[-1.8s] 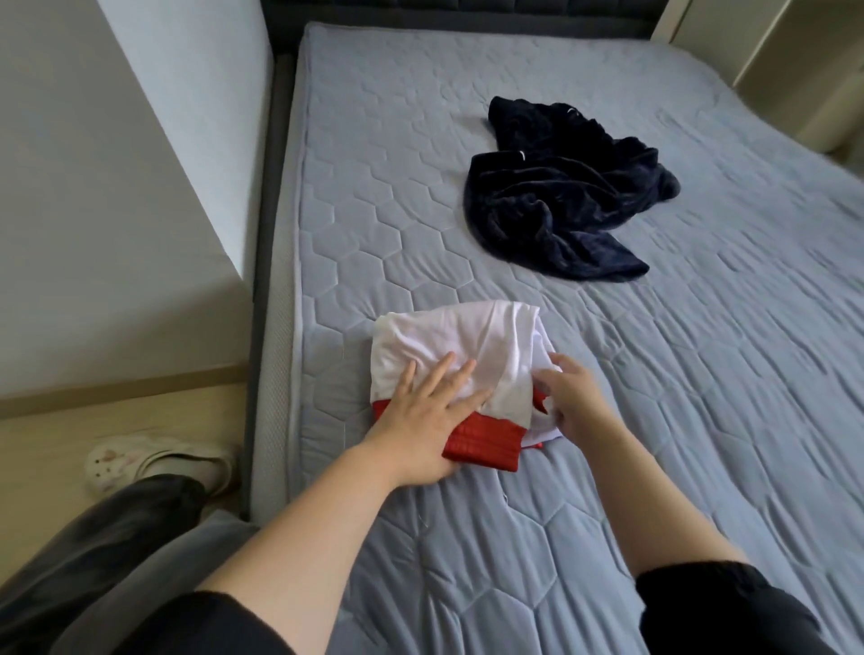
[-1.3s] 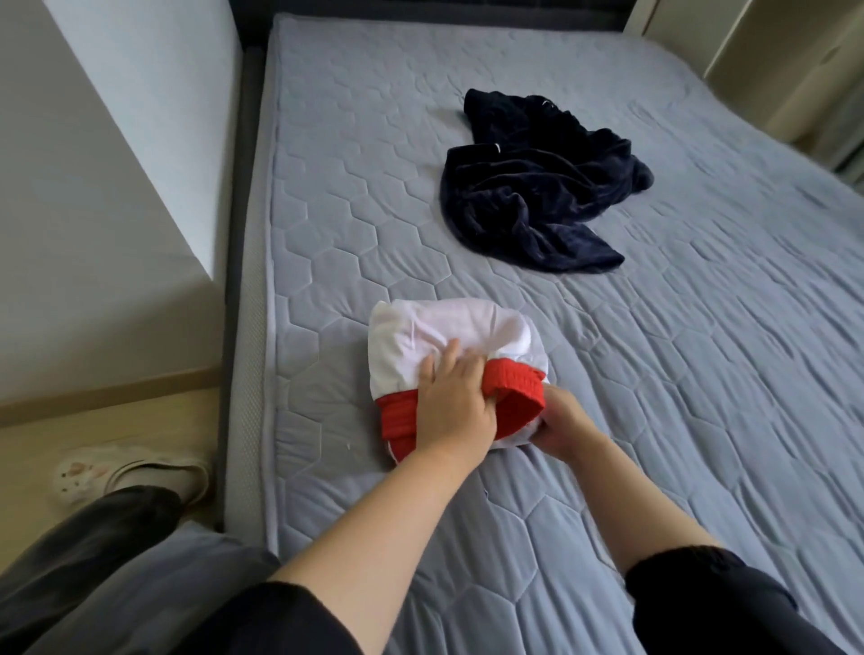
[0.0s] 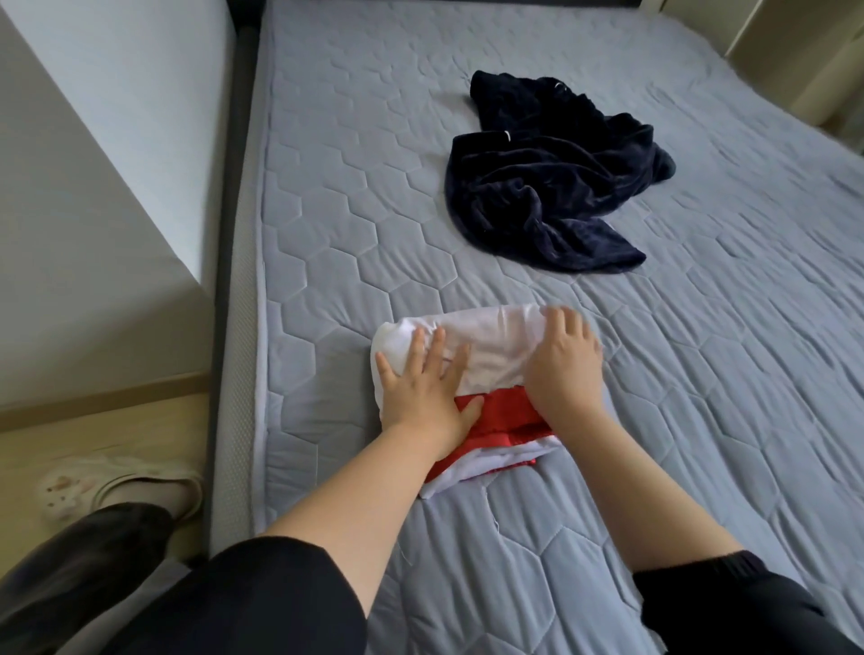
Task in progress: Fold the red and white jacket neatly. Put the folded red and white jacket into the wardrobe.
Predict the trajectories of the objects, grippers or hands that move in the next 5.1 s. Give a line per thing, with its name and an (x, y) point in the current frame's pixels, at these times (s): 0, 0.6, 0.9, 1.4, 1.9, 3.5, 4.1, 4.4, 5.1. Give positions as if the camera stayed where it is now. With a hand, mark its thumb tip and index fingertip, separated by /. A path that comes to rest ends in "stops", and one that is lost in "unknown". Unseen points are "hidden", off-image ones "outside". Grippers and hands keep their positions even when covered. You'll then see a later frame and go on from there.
red and white jacket: (475, 389) (462, 400) (457, 393) (464, 391) (461, 397) hidden hidden hidden hidden
left hand: (480, 390)/(464, 336) (438, 379)/(366, 354) (438, 386)/(420, 375) (430, 396)/(428, 397) (412, 398)/(420, 405) unknown
right hand: (546, 345)/(547, 315) (491, 353)/(495, 328) (494, 349)/(492, 329) (513, 347)/(541, 343) (500, 399)/(494, 409) unknown

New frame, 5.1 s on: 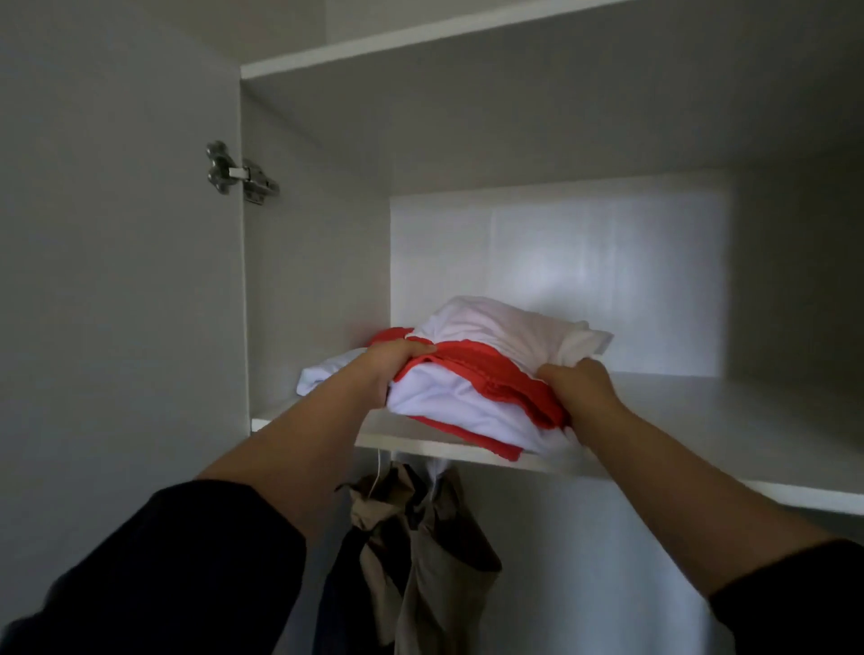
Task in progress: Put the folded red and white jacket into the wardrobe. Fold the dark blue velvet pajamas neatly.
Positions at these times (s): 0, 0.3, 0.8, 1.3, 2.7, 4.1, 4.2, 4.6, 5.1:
red and white jacket: (486, 371) (419, 326) (464, 303) (524, 343) (485, 347) hidden hidden hidden hidden
left hand: (436, 351)/(441, 357) (379, 308)/(376, 314) (428, 299)/(433, 306) (489, 330)/(477, 326) outside unknown
right hand: (538, 376)/(539, 366) (454, 329)/(454, 325) (502, 295)/(501, 300) (564, 342)/(570, 345) outside unknown

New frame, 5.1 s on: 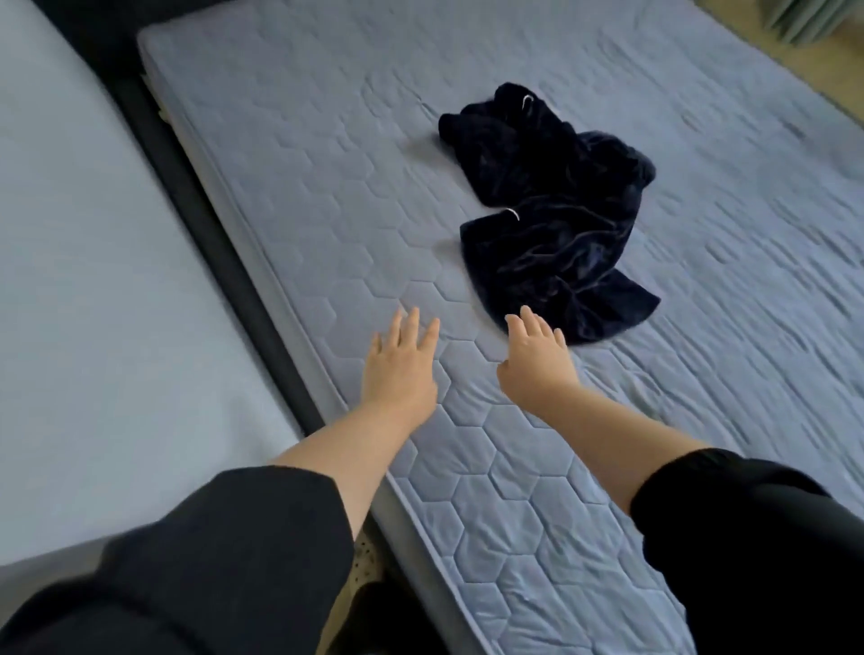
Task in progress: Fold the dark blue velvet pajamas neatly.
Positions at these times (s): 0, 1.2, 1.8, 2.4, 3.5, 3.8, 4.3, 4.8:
dark blue velvet pajama top: (560, 209) (542, 309) (542, 314) (542, 403) hidden hidden hidden hidden
left hand: (421, 370)/(431, 311) (437, 351)/(433, 352) (438, 410)/(453, 403) (415, 454)/(394, 427) unknown
right hand: (509, 358)/(512, 309) (509, 423)/(490, 418) (513, 392)/(504, 338) (493, 511)/(470, 503) unknown

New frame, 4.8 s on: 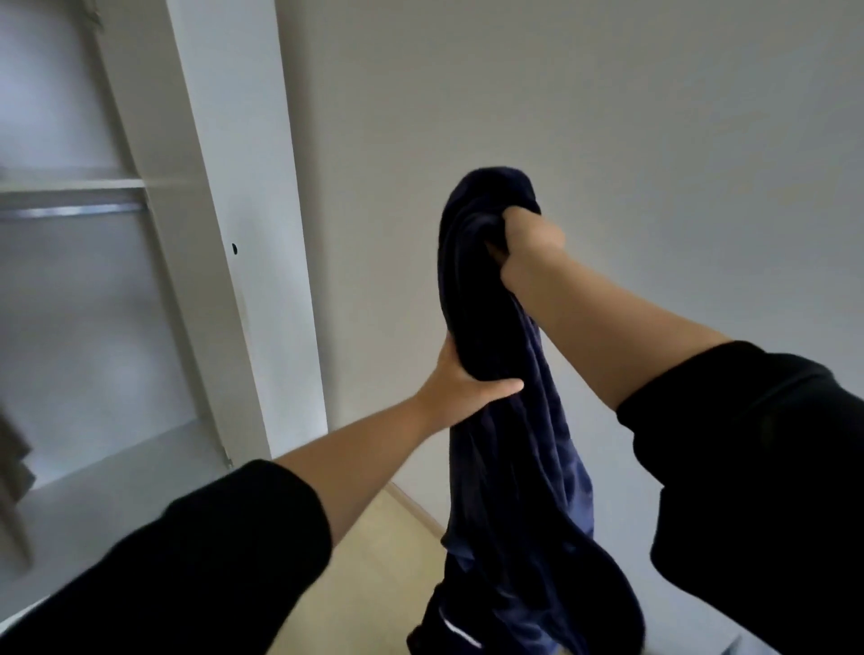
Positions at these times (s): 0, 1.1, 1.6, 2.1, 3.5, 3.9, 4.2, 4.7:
dark blue velvet pajama top: (513, 439) (490, 456) (493, 403) (452, 481) (495, 475) (469, 503) (484, 507) (502, 533)
left hand: (522, 384)/(484, 321) (498, 359)/(473, 382) (453, 326)/(460, 315) (482, 322)/(485, 323) (421, 342)/(431, 353) (382, 351)/(386, 357) (393, 370)/(396, 381) (426, 432)/(425, 434)

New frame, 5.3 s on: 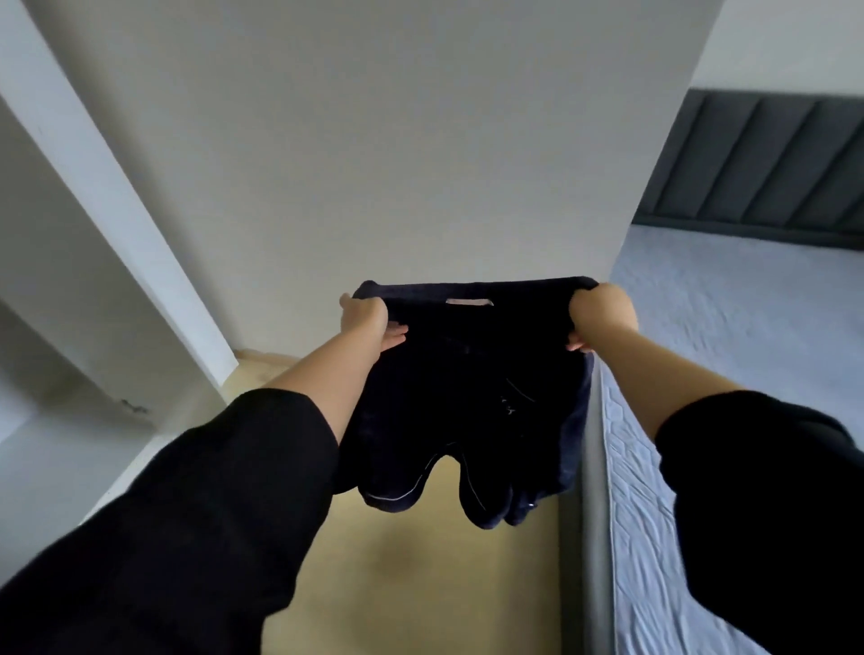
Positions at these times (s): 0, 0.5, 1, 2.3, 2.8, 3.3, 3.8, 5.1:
dark blue velvet pajama top: (466, 392) (616, 497) outside (844, 522) (805, 552) (738, 572) (747, 579) (747, 583)
left hand: (370, 301)/(357, 297) (517, 359)/(480, 347) (796, 481)/(706, 449) (792, 408)/(738, 393) (808, 568)/(764, 531) outside/(834, 625) outside (719, 616)/(705, 587)
right hand: (585, 303)/(578, 326) (805, 403)/(799, 389) outside outside outside (863, 639)/(858, 643) outside (806, 652)/(799, 620)

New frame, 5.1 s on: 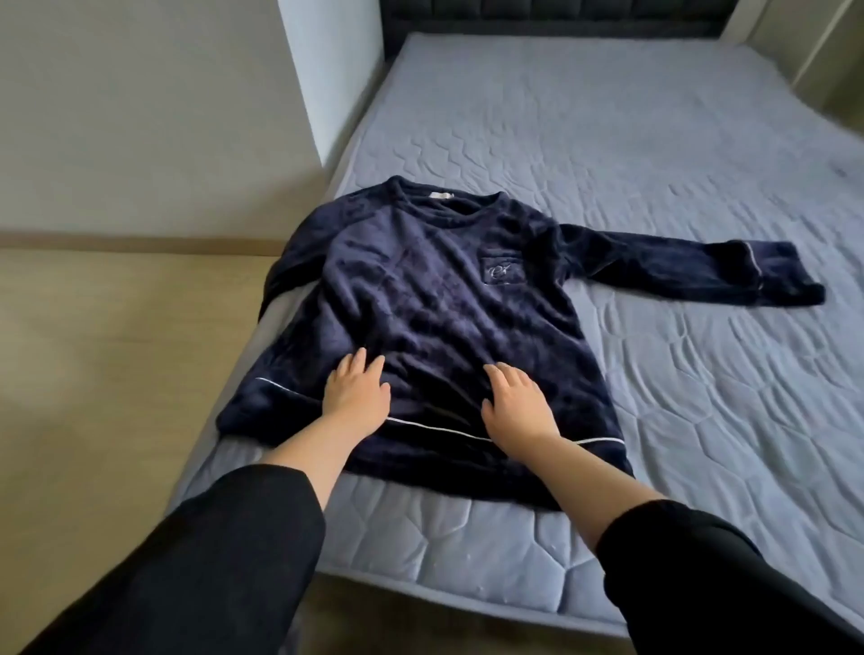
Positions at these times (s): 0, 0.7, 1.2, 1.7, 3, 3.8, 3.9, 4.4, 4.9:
dark blue velvet pajama top: (432, 331) (418, 335) (408, 339) (408, 339) (414, 330) (406, 336) (420, 343) stops
left hand: (384, 379)/(380, 351) (216, 446)/(220, 452) (350, 428)/(354, 390) (359, 397)/(359, 362) (238, 258)/(255, 265) (330, 308)/(341, 296) (333, 340)/(359, 319) (372, 337)/(376, 336) (432, 363)/(432, 350)
right hand: (486, 395)/(489, 360) (388, 415)/(404, 385) (400, 435)/(404, 399) (453, 401)/(472, 365) (349, 359)/(387, 321) (446, 304)/(437, 313) (495, 308)/(485, 319) (539, 300)/(521, 303) (573, 382)/(569, 381)

